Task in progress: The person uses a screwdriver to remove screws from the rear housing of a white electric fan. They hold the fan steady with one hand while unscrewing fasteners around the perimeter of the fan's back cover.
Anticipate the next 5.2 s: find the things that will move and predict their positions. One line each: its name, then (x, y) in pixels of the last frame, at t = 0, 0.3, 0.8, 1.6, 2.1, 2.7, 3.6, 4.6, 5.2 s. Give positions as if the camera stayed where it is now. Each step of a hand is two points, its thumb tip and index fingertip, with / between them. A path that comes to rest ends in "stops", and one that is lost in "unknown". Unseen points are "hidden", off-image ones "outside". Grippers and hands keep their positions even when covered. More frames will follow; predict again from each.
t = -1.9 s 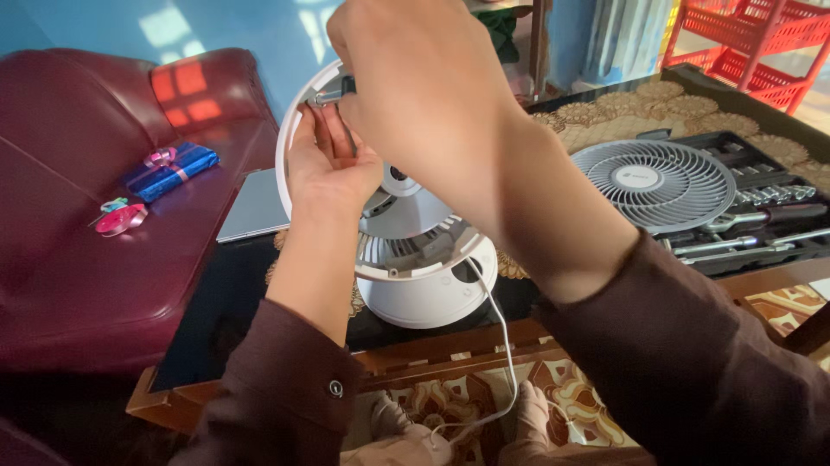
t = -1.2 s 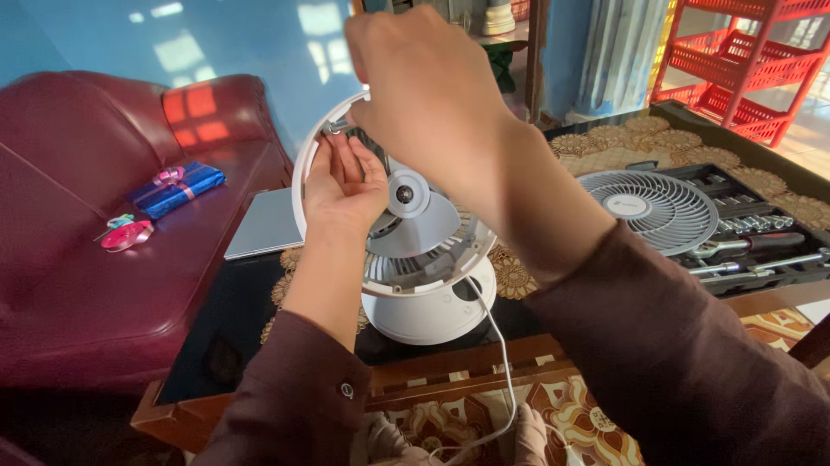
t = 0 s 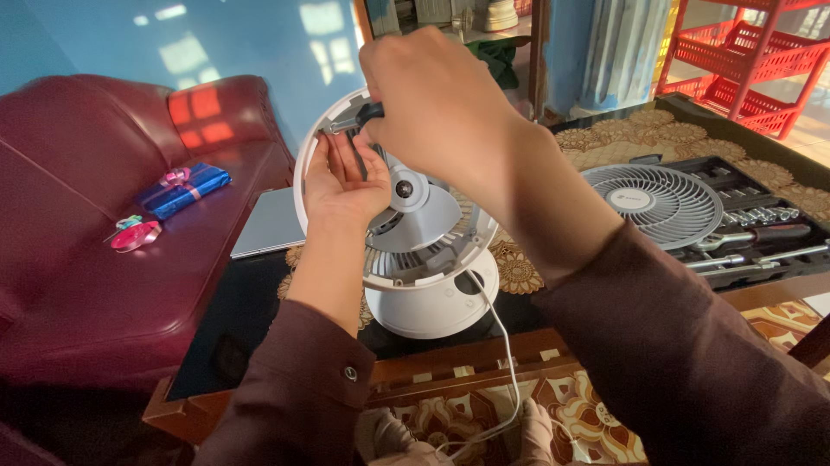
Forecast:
black-handled screwdriver: (364, 114) (377, 113) (412, 143) (411, 131) (399, 116) (376, 76) (355, 68) (340, 70) (356, 56)
white electric fan: (407, 219) (407, 219) (407, 219) (407, 219) (409, 218) (406, 207) (403, 205) stops
left hand: (318, 135)/(329, 131) (317, 134)/(329, 133) (327, 135)/(331, 129) (338, 175)/(341, 179) (307, 144)/(314, 134) (321, 122)/(333, 132) (318, 120)/(329, 143) (319, 118)/(330, 138) (319, 112)/(326, 139)
right hand: (375, 127)/(388, 95) (375, 117)/(392, 92) (420, 140)/(446, 129) (417, 131)/(423, 124) (389, 130)/(407, 106) (397, 83)/(399, 61) (356, 69)/(359, 53) (364, 63)/(343, 46) (365, 65)/(356, 44)

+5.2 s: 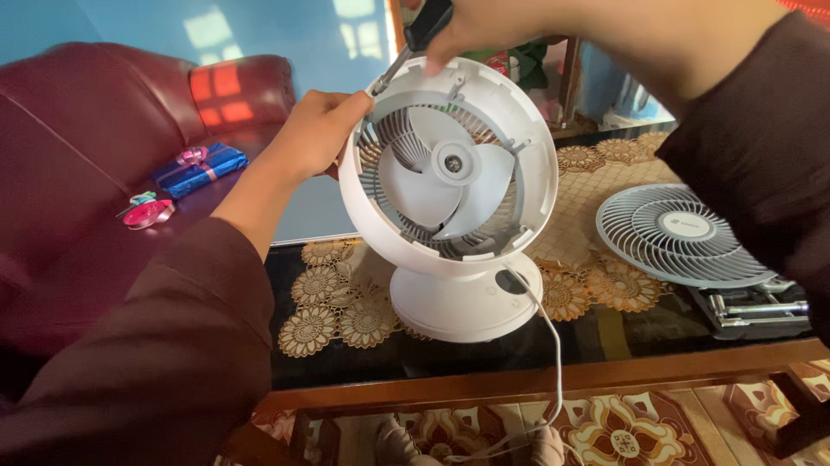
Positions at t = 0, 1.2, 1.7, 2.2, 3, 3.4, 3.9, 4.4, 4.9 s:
black-handled screwdriver: (414, 43) (422, 54) (404, 68) (422, 43) (414, 53) (405, 56) (400, 56) (407, 55) (417, 49)
left hand: (367, 100)/(368, 129) (366, 98)/(367, 132) (363, 101)/(370, 127) (369, 101)/(367, 134) (350, 107)/(360, 131) (354, 110)/(360, 129) (355, 108)/(362, 132) (368, 103)/(367, 127) (368, 105)/(366, 128)
right hand: (423, 52)/(414, 29) (405, 32)/(407, 32) (422, 64)/(427, 46) (419, 65)/(413, 38) (415, 59)/(421, 39) (405, 59)/(406, 45) (403, 53)/(408, 42) (425, 68)/(407, 34) (414, 65)/(418, 38)

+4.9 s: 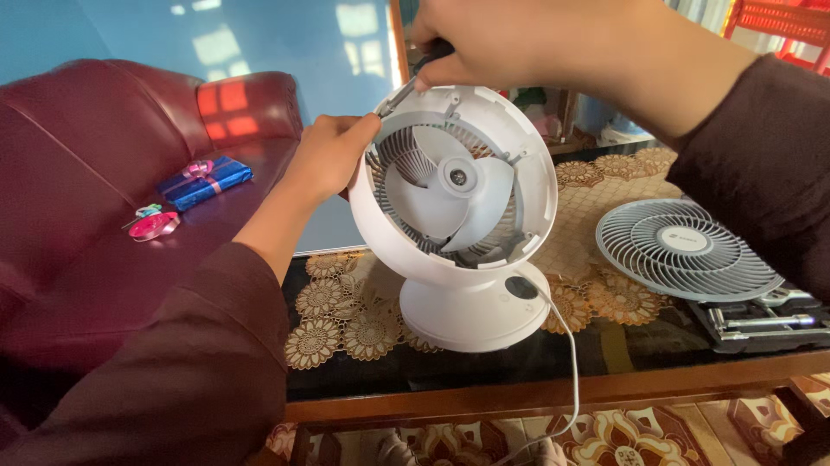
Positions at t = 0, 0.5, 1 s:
black-handled screwdriver: (423, 69) (412, 66) (405, 91)
right hand: (419, 84)/(423, 57) (424, 84)/(411, 59) (404, 73)/(420, 46)

